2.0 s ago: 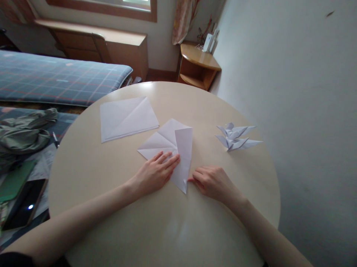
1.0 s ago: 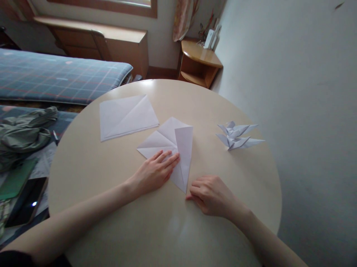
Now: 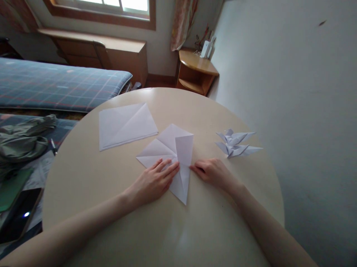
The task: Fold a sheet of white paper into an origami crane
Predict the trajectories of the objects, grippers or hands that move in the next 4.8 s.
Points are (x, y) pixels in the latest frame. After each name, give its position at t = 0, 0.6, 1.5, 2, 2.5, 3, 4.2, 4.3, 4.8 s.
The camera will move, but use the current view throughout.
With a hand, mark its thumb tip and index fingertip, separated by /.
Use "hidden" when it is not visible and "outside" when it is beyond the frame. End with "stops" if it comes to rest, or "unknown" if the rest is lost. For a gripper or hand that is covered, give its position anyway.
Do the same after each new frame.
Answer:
left hand: (170, 179)/(180, 169) (170, 179)/(179, 169) (170, 179)/(179, 168) (168, 179)/(175, 174) (174, 188)/(181, 174) (166, 192)/(179, 180) (169, 179)/(180, 172) stops
right hand: (191, 167)/(198, 173) (190, 182)/(199, 188) (187, 198)/(200, 204) (196, 164)/(193, 154) (198, 173)/(192, 163) (194, 174)/(185, 170) (189, 166)/(187, 164) (190, 169)/(186, 167) (193, 182)/(182, 175)

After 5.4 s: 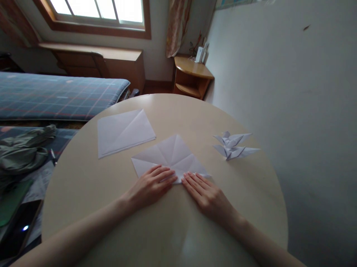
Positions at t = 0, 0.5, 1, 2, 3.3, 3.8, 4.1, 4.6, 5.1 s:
creased white paper sheet: (170, 165) (171, 166) (172, 166) (172, 166) (177, 203) stops
left hand: (170, 184)/(178, 179) (171, 187)/(178, 182) (171, 187)/(179, 180) (170, 184)/(177, 175) (188, 214)/(187, 201) (187, 206)/(195, 193) stops
right hand: (193, 191)/(181, 181) (195, 194)/(185, 186) (195, 193)/(184, 183) (195, 192)/(185, 182) (197, 181)/(186, 171) (195, 174)/(188, 160) (195, 175)/(188, 161) (195, 175)/(187, 162) (195, 170)/(188, 159)

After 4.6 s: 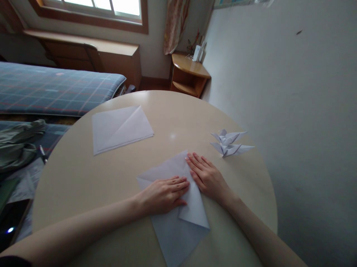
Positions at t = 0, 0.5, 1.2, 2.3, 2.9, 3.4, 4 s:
right hand: (192, 172)/(185, 159) (192, 167)/(185, 156) (184, 149)/(186, 152) (194, 154)/(189, 149) (192, 165)/(185, 153) (191, 164)/(187, 150) (191, 163)/(186, 150)

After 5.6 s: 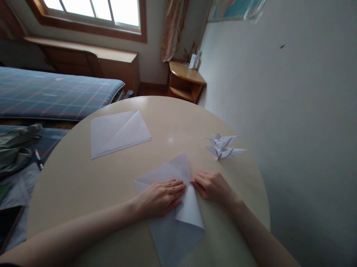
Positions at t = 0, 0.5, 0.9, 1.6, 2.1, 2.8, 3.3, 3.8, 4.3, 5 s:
creased white paper sheet: (172, 200) (172, 200) (172, 200) (171, 199) (171, 199) (171, 199) (170, 199) (174, 197) (169, 187) (166, 168)
left hand: (182, 202)/(188, 191) (182, 202)/(188, 192) (181, 202)/(188, 192) (181, 200)/(188, 192) (180, 201)/(187, 192) (180, 200)/(187, 192) (178, 198)/(186, 191) (174, 187)/(180, 182) (170, 187)/(178, 183) (175, 196)/(183, 190)
right hand: (193, 181)/(197, 187) (190, 168)/(193, 172) (188, 157)/(191, 162) (188, 160)/(191, 163) (192, 177)/(197, 182) (193, 181)/(200, 187) (188, 169)/(195, 177) (193, 155)/(188, 156) (187, 167)/(191, 170) (184, 176)/(177, 163)

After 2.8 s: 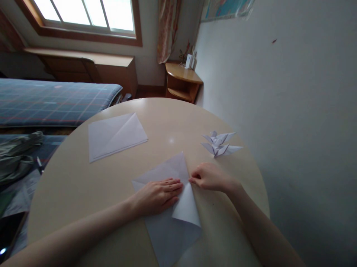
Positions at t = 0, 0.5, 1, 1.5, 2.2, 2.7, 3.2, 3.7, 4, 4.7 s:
creased white paper sheet: (169, 199) (168, 198) (171, 196) (167, 186) (163, 168) (168, 157) (167, 161) (167, 160) (167, 159) (165, 164)
left hand: (178, 199)/(185, 191) (176, 198)/(184, 190) (171, 187)/(177, 182) (168, 186)/(175, 182) (172, 195)/(180, 189) (164, 176)/(163, 167) (154, 167)/(158, 156) (156, 175)/(159, 166) (156, 184)/(161, 173) (161, 186)/(172, 173)
right hand: (191, 180)/(198, 185) (186, 168)/(194, 176) (189, 153)/(184, 155) (184, 166)/(189, 169) (182, 175)/(174, 162) (180, 181)/(172, 177) (172, 200)/(161, 173) (175, 190)/(169, 183) (181, 182)/(175, 183) (184, 156)/(184, 153)

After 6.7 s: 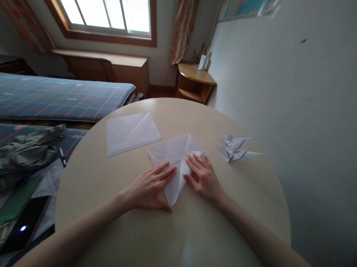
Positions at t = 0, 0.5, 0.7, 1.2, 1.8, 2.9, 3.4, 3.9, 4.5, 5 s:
creased white paper sheet: (178, 161) (178, 162) (178, 162) (178, 162) (177, 161) (179, 161) (173, 167) (168, 176) (162, 183) (160, 183)
left hand: (170, 212)/(178, 172) (172, 185)/(177, 172) (172, 187)/(176, 173) (171, 187)/(176, 172) (174, 187)/(176, 188) (174, 201)/(182, 194) (181, 208)/(192, 197) (179, 201)/(192, 191) (171, 186)/(185, 184) (175, 192)/(185, 180)
right hand: (184, 175)/(183, 159) (186, 173)/(182, 162) (186, 173)/(183, 161) (185, 173)/(183, 161) (185, 173)/(183, 162) (186, 171)/(184, 159) (186, 172)/(178, 164) (192, 165)/(183, 158) (189, 179)/(192, 180) (193, 183)/(197, 185)

